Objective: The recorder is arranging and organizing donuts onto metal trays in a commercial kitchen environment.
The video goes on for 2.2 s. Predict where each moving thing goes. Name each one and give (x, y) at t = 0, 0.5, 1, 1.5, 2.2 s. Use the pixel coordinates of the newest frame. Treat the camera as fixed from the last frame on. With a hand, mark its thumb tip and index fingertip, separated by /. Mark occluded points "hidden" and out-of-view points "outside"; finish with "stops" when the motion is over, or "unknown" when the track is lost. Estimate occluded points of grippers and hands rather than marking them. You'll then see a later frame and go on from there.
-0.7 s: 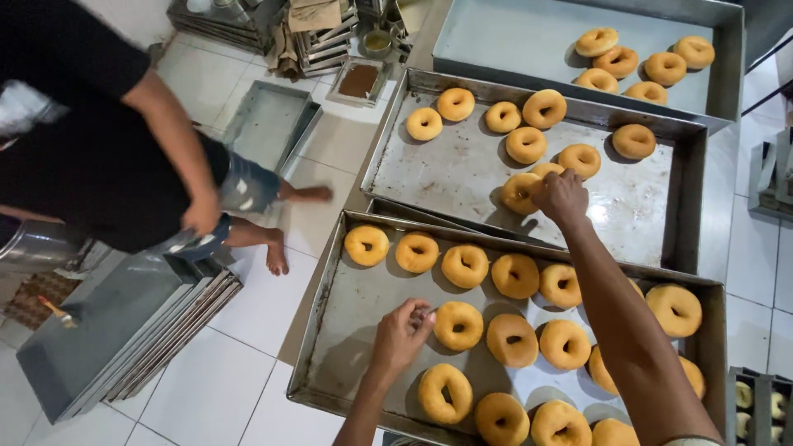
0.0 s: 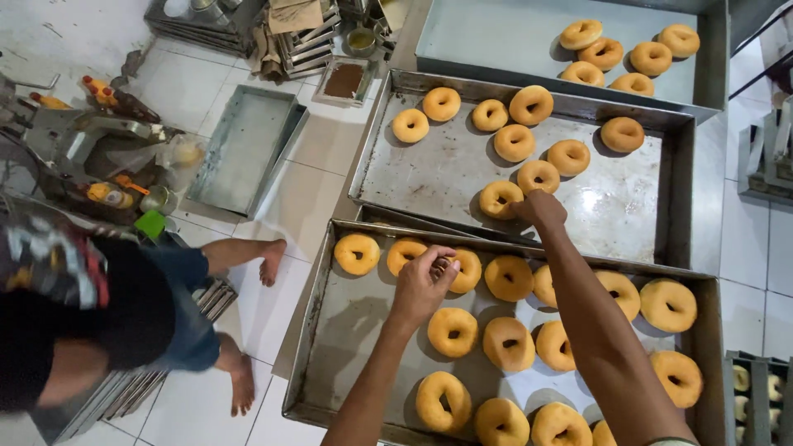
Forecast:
golden ring donut: (501, 199) (469, 209) (464, 213) (468, 204) (466, 205)
left hand: (458, 264)/(451, 254) (447, 241)/(443, 232) (443, 201)/(432, 197) (448, 199)/(444, 195) (445, 202)/(440, 198)
right hand: (509, 207)/(528, 207) (472, 209)/(486, 190) (491, 204)/(497, 210) (484, 201)/(486, 201) (492, 207)/(488, 209)

